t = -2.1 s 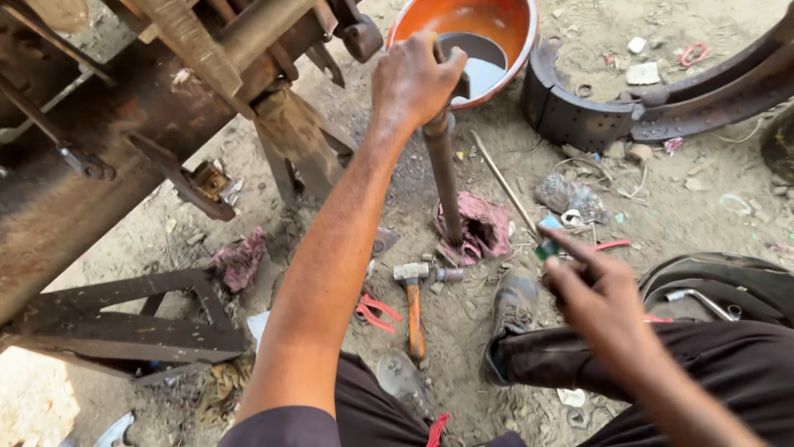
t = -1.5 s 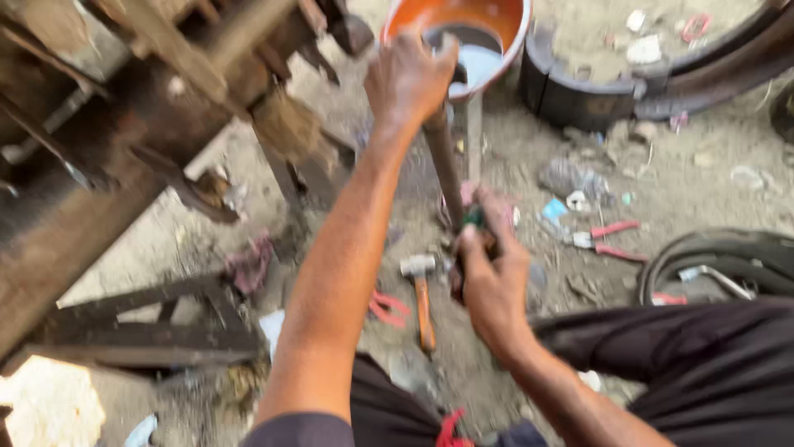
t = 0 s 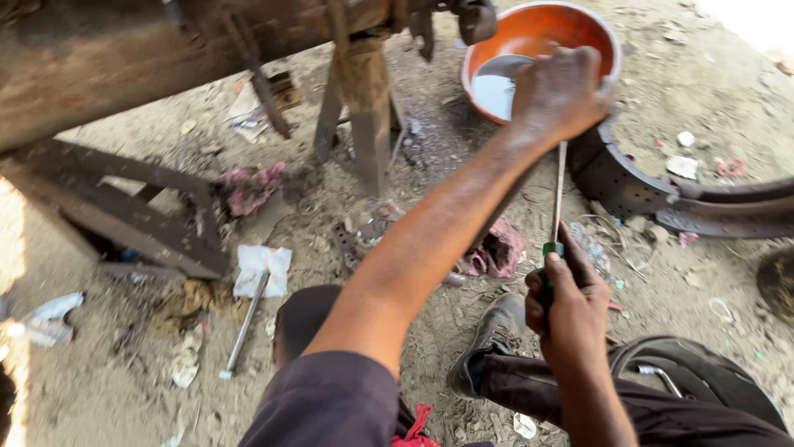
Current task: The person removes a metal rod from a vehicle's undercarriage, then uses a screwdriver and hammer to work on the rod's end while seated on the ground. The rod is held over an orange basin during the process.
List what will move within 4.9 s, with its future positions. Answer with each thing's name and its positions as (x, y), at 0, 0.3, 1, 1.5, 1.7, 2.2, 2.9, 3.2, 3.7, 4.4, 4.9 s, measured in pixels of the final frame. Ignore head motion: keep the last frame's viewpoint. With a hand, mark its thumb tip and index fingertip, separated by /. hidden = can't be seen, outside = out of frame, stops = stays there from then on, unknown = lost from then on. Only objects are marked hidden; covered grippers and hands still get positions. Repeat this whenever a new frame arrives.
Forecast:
rusty metal rod with cam head: (509, 196) (517, 174) (520, 176) (536, 176) (541, 177) (544, 179) (542, 172) (538, 171) (538, 172) (525, 164) (522, 170)
green-handled screwdriver: (556, 223) (568, 229) (594, 193) (605, 194) (614, 192) (596, 225) (588, 226) (603, 211) (584, 234) (608, 240) (583, 239)
left hand: (603, 78)/(581, 89) (593, 93)/(567, 94) (575, 100)/(548, 105) (590, 100)/(555, 104) (598, 98)/(564, 101) (606, 97)/(576, 102) (609, 89)/(580, 96) (600, 87)/(573, 95) (601, 88)/(580, 95) (600, 83)/(590, 73) (605, 75)/(598, 70)
right hand: (550, 257)/(559, 223) (573, 258)/(576, 226) (596, 231)/(593, 199) (609, 230)/(604, 202) (611, 238)/(604, 212) (595, 249)/(588, 225) (588, 256)/(587, 225) (606, 245)/(600, 215) (587, 258)/(578, 229) (620, 287)/(627, 252) (594, 279)/(598, 242)

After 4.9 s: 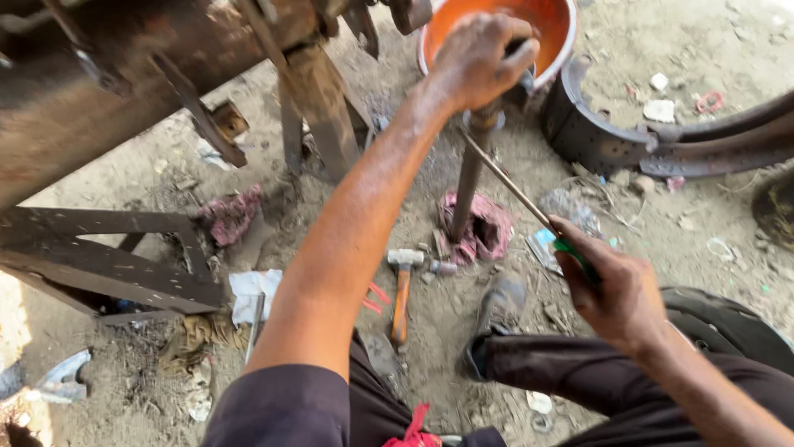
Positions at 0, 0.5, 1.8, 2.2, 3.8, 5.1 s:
rusty metal rod with cam head: (474, 155) (482, 154) (474, 152) (473, 152) (452, 146) (467, 146)
green-handled screwdriver: (540, 217) (519, 226) (502, 206) (488, 201) (516, 249) (516, 249)
hammer with orange wooden handle: (402, 289) (402, 289) (402, 289) (402, 289) (406, 285) (466, 271)
left hand: (532, 42)/(528, 37) (555, 104)/(512, 80) (526, 51)/(487, 32) (524, 53)/(484, 35) (463, 68)/(444, 69) (493, 47)/(456, 70)
right hand: (559, 256)/(555, 218) (504, 276)/(511, 247) (484, 231)/(500, 199) (481, 234)/(498, 196) (395, 308)/(415, 299) (464, 274)/(456, 300)

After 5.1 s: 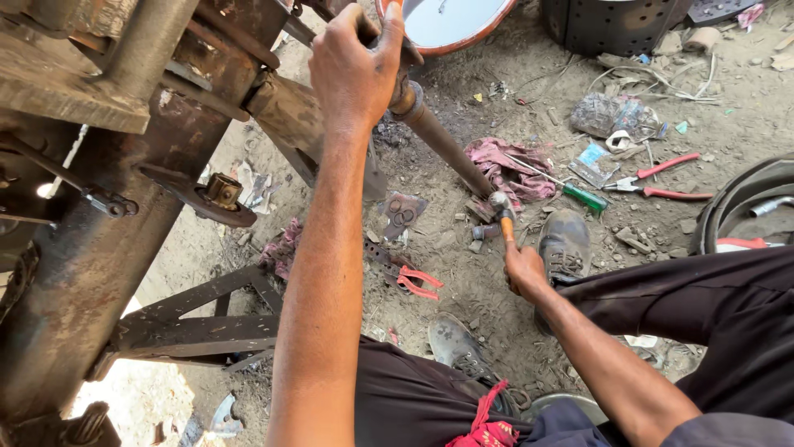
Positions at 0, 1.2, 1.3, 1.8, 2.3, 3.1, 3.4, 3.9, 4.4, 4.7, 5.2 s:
rusty metal rod with cam head: (424, 124) (412, 129) (411, 135) (414, 140) (416, 133) (426, 134) (422, 142) (418, 140) (424, 134) (425, 140) (434, 143)
hammer with orange wooden handle: (507, 231) (500, 133) (496, 132) (457, 136) (474, 134) (484, 143) (528, 134) (488, 74) (477, 60) (496, 73) (494, 72)
left hand: (396, 9)/(375, 51) (389, 7)/(371, 36) (386, 7)/(370, 32) outside/(386, 28) outside/(397, 26) outside/(409, 35) (432, 33)/(409, 54) (403, 34)/(397, 40) (415, 60)/(369, 16) (422, 71)/(381, 28) (437, 68)/(399, 23)
right hand: (506, 235)/(508, 264) (480, 173)/(489, 165) (479, 165)/(487, 156) (490, 179)/(490, 108) (498, 177)/(502, 112) (510, 182)/(508, 121) (535, 170)/(538, 105) (498, 119)/(484, 56) (487, 112)/(489, 34) (505, 118)/(499, 48) (511, 125)/(510, 48)

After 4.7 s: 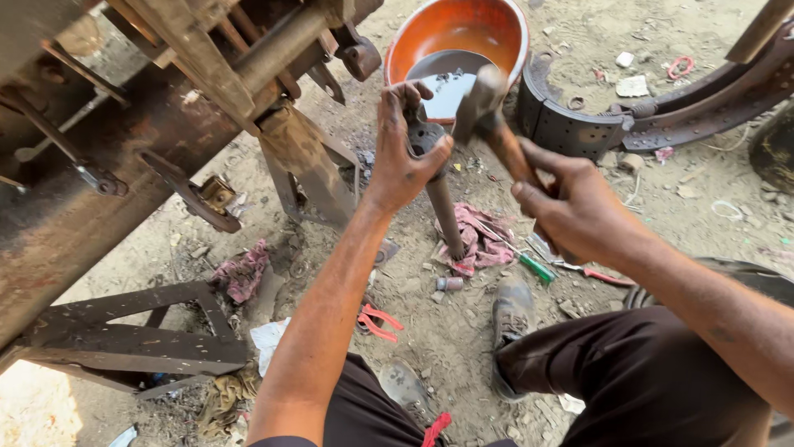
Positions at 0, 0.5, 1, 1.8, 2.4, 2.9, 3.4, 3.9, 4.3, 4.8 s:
hammer with orange wooden handle: (510, 154) (510, 152) (514, 176) (512, 182) (525, 183) (562, 153) (526, 190) (487, 176) (498, 170) (525, 170)
left hand: (446, 138)/(422, 98) (457, 139)/(435, 98) (450, 154)/(447, 118) (464, 118)/(444, 103) (454, 131)/(438, 90) (467, 130)/(442, 100) (488, 93)/(458, 87) (456, 77)/(429, 82) (455, 81)/(435, 85) (458, 98)/(441, 96)
right hand: (509, 189)/(510, 136) (513, 196)/(519, 138) (516, 205)/(515, 156) (521, 210)/(517, 162) (521, 206)/(517, 165) (546, 190)/(555, 183) (512, 204)/(523, 203) (478, 190)/(486, 191) (488, 185)/(495, 187) (511, 180)/(516, 188)

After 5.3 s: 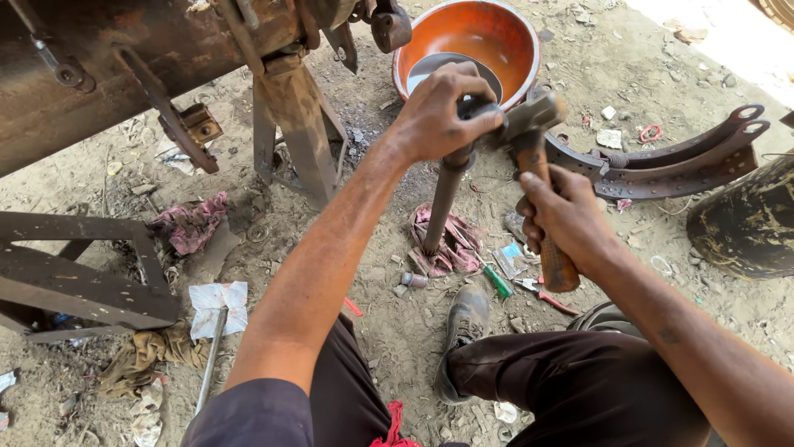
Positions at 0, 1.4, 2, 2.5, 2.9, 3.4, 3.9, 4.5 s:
hammer with orange wooden handle: (536, 176) (528, 190) (512, 201) (516, 183) (523, 204) (533, 193) stops
left hand: (500, 120)/(488, 108) (496, 122)/(487, 105) (489, 94)/(478, 81) (486, 85)/(475, 75) (472, 78)/(464, 70) (489, 122)/(496, 106) (508, 101)/(474, 86) (510, 145)/(500, 101)
right hand: (524, 177)/(522, 189) (520, 192)/(519, 206) (498, 207)/(503, 217) (504, 193)/(511, 198) (508, 208)/(512, 219) (518, 196)/(525, 210) (523, 204)/(526, 217) (520, 199)/(525, 210)

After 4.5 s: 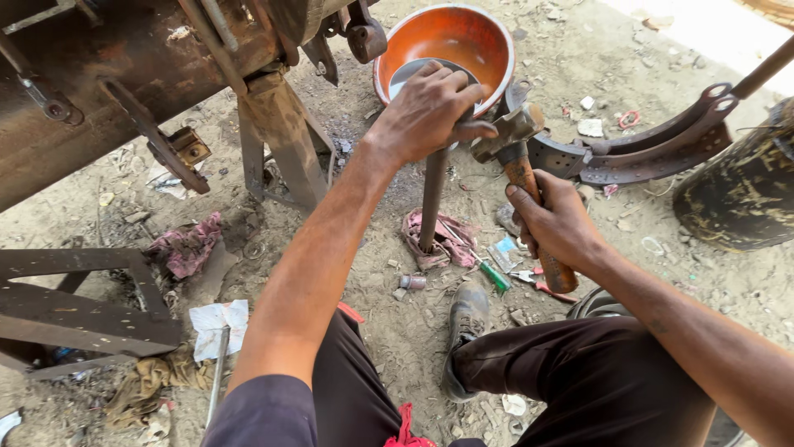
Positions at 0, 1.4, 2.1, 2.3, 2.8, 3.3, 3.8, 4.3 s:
rusty metal rod with cam head: (435, 174) (408, 160) (411, 162) (415, 160) (416, 163) (420, 166) (421, 168) (414, 164)
hammer with orange wooden handle: (524, 184) (458, 162) (488, 154) (487, 160) (492, 150) (493, 166) (498, 170) (487, 179)
left hand: (492, 140)/(479, 99) (445, 50)/(408, 53) (451, 52)/(428, 59) (456, 56)/(435, 59) (458, 60)/(435, 66) (461, 62)/(439, 72) (456, 59)/(437, 74) (427, 44)/(407, 51)
right hand: (507, 191)/(513, 202) (448, 174)/(461, 173) (474, 167)/(480, 178) (475, 166)/(481, 177) (479, 164)/(483, 170) (486, 171)/(489, 179) (485, 176)/(491, 189) (475, 188)/(492, 190)

